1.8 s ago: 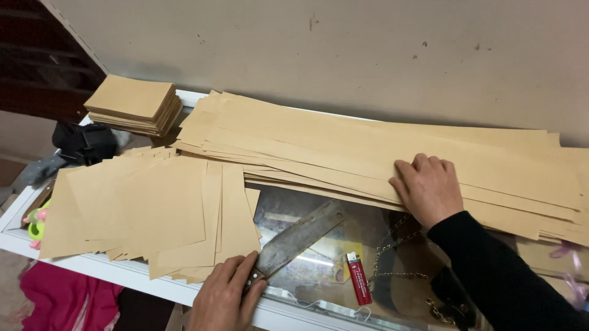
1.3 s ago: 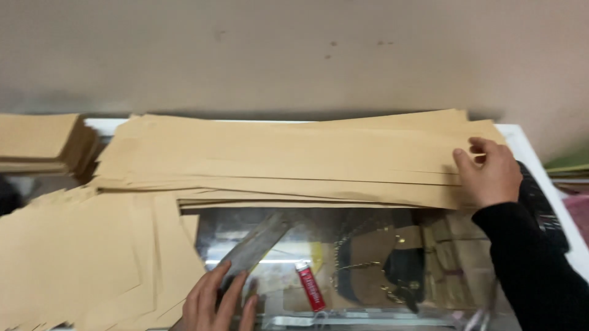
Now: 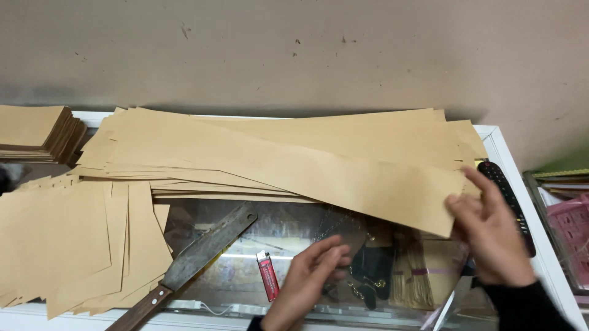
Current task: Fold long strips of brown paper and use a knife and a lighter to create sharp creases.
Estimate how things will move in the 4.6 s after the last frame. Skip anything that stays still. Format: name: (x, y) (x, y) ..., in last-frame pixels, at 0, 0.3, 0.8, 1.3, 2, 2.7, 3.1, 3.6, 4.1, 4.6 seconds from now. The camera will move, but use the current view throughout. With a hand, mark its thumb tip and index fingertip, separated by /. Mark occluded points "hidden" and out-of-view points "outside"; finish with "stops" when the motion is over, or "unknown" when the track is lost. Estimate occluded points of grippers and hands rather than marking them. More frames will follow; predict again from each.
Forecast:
brown paper strip: (294, 170) (298, 180) (298, 185) (364, 192) (356, 232) (320, 229) (317, 247) stops
left hand: (340, 252)/(341, 239) (370, 251)/(369, 242) (330, 223)/(338, 226) (306, 233)/(343, 209) (209, 197)/(210, 182) (315, 254)/(328, 211) (363, 283)/(395, 253) (388, 295)/(393, 260) stops
right hand: (451, 198)/(457, 174) (446, 215)/(455, 197) (460, 249)/(437, 226) (540, 212)/(525, 207) (522, 255)/(506, 254) (426, 260)/(423, 267) (415, 260)/(405, 271) (409, 264)/(403, 272) (412, 267)/(411, 279) (413, 267)/(417, 282)

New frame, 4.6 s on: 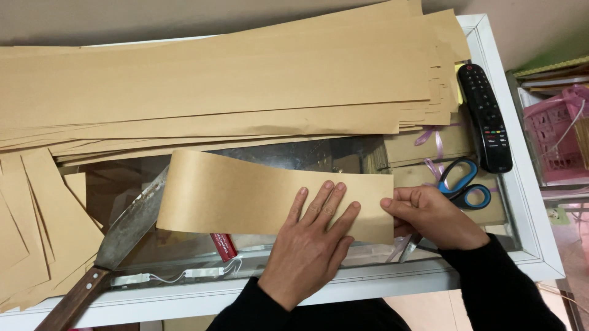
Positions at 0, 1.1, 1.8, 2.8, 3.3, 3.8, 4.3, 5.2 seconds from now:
red lighter: (222, 244) (222, 244) (222, 244) (222, 244) (222, 244) (195, 229) (215, 205) (228, 183)
brown paper strip: (273, 200) (274, 199) (380, 196) (374, 206) (369, 202) (369, 200) stops
left hand: (352, 238)/(358, 207) (351, 240)/(356, 207) (324, 233)/(321, 191) (272, 235)/(268, 193) (264, 230)/(259, 188) (207, 230)/(176, 200) (226, 211)/(224, 196) (236, 188)/(235, 179)
right hand: (381, 201)/(385, 217) (383, 201)/(393, 217) (481, 185)/(492, 201) (478, 170)/(483, 173) (274, 215)/(269, 196) (264, 211)/(273, 202) (261, 217)/(263, 190) (257, 218)/(257, 180)

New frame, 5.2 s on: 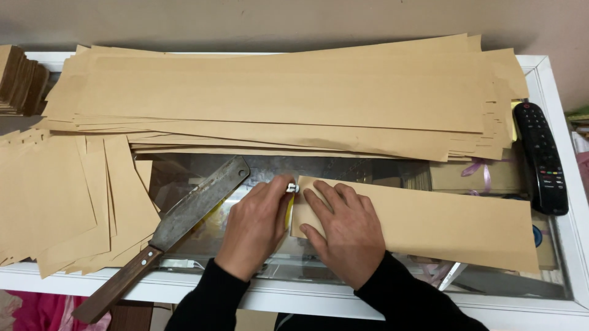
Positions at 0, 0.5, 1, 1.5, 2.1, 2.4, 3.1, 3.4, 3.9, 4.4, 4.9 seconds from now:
large knife with wooden handle: (169, 232) (169, 232) (169, 232) (169, 232) (169, 232) (169, 232) (169, 232) (169, 232) (171, 234) (174, 244) (228, 243)
red lighter: (291, 190) (289, 174) (280, 226) (269, 272) (236, 268) (236, 269) outside stops
brown paper strip: (414, 223) (415, 228) (414, 228) (414, 229) (415, 227) (413, 233) (402, 257) (398, 269) (407, 253) (407, 243) (410, 234)
left hand: (289, 196)/(290, 187) (293, 169)/(288, 164) (290, 213)/(294, 201) (281, 238)/(285, 233) (256, 247)/(244, 211) (257, 240)/(244, 207) (293, 236)/(281, 218) (294, 232)/(300, 244) (173, 253)/(149, 231) (173, 278)/(150, 246) (224, 275)/(203, 249)
right hand: (302, 227)/(307, 191) (301, 229)/(306, 194) (304, 233)/(306, 196) (302, 230)/(307, 194) (338, 220)/(351, 171) (340, 226)/(356, 175) (355, 219)/(366, 222) (362, 237)/(355, 235) (384, 224)/(376, 230) (392, 200)/(381, 213) (403, 187)/(392, 205)

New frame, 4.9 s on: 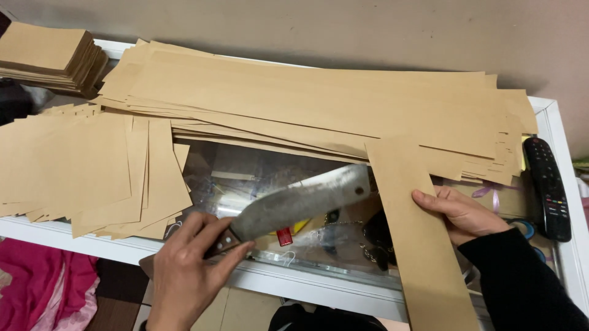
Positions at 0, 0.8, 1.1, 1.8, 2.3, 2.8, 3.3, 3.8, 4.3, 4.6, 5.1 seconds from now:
large knife with wooden handle: (253, 222) (256, 212) (256, 212) (308, 202) (284, 216) (309, 216) (287, 221) (316, 219) (285, 226) (317, 223) (292, 222)
brown paper strip: (419, 241) (419, 239) (416, 236) (403, 249) (415, 249) (405, 253) (421, 254) (405, 258) (424, 263) (409, 262) (423, 267)
left hand: (251, 246)/(235, 220) (250, 234)/(233, 211) (250, 234)/(232, 210) (302, 227)/(283, 204) (283, 241)/(263, 212) (302, 241)/(283, 213) (283, 247)/(264, 217) (311, 241)/(292, 214) (277, 251)/(261, 220) (313, 245)/(294, 216) (286, 250)/(271, 213)
right hand: (416, 196)/(403, 213) (417, 200)/(402, 211) (415, 200)/(403, 207) (387, 218)/(382, 227) (401, 219)/(395, 230) (391, 226)/(389, 239) (404, 228)/(396, 235) (389, 236)/(381, 242) (410, 238)/(399, 245) (395, 243)/(386, 250) (409, 246)/(400, 253)

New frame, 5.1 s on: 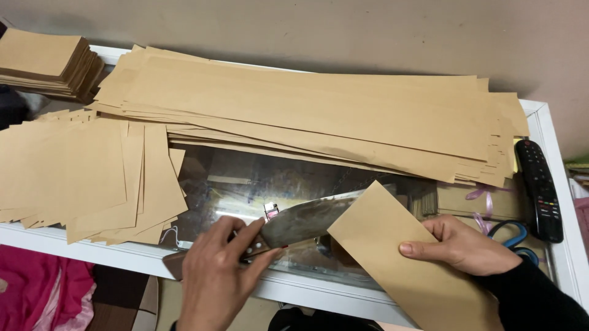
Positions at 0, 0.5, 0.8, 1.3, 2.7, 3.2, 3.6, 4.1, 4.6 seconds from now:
large knife with wooden handle: (285, 227) (316, 225) (300, 228) (220, 195) (206, 179) stops
brown paper strip: (416, 271) (404, 276) (406, 275) (410, 270) (378, 220) (360, 221) (293, 198) (331, 215) (338, 219)
left hand: (279, 255)/(264, 219) (307, 248)/(292, 220) (292, 249)/(276, 217) (227, 226)/(202, 200) (260, 228)/(256, 210) (296, 209)/(299, 210) (216, 197)/(227, 205) (310, 233)/(313, 191) (357, 250)/(365, 212)
right hand: (402, 250)/(394, 257) (389, 260)/(381, 266) (392, 260)/(382, 265) (394, 254)/(388, 261) (351, 172)/(344, 157) (333, 176)/(328, 184) (383, 230)/(380, 229) (382, 223)/(388, 235) (386, 217)/(376, 230)

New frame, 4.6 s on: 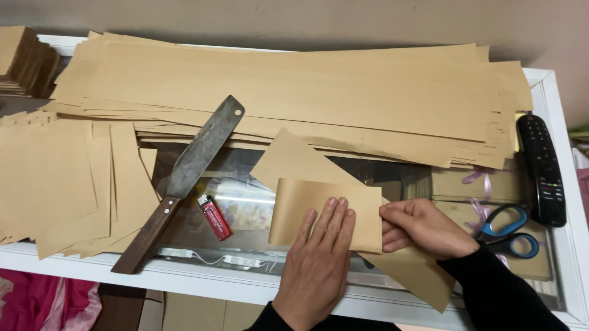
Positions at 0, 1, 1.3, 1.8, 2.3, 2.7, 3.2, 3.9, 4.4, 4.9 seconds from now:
red lighter: (214, 217) (214, 217) (214, 217) (214, 217) (214, 217) (214, 217) (214, 217) (214, 217) (228, 211) (259, 208)
left hand: (346, 251)/(353, 210) (297, 234)/(289, 194) (291, 233)/(288, 195) (291, 233)/(289, 196) (290, 232)/(289, 195) (290, 233)/(288, 195) (291, 234)/(289, 198) (281, 235)/(275, 200) (228, 224)/(210, 194) (258, 218)/(260, 209)
right hand: (378, 209)/(369, 223) (369, 217)/(378, 227) (371, 217)/(379, 227) (372, 218)/(383, 228) (371, 218)/(385, 228) (371, 217)/(384, 228) (370, 216)/(383, 226) (294, 224)/(291, 205) (269, 245)/(277, 220) (266, 253)/(274, 216)

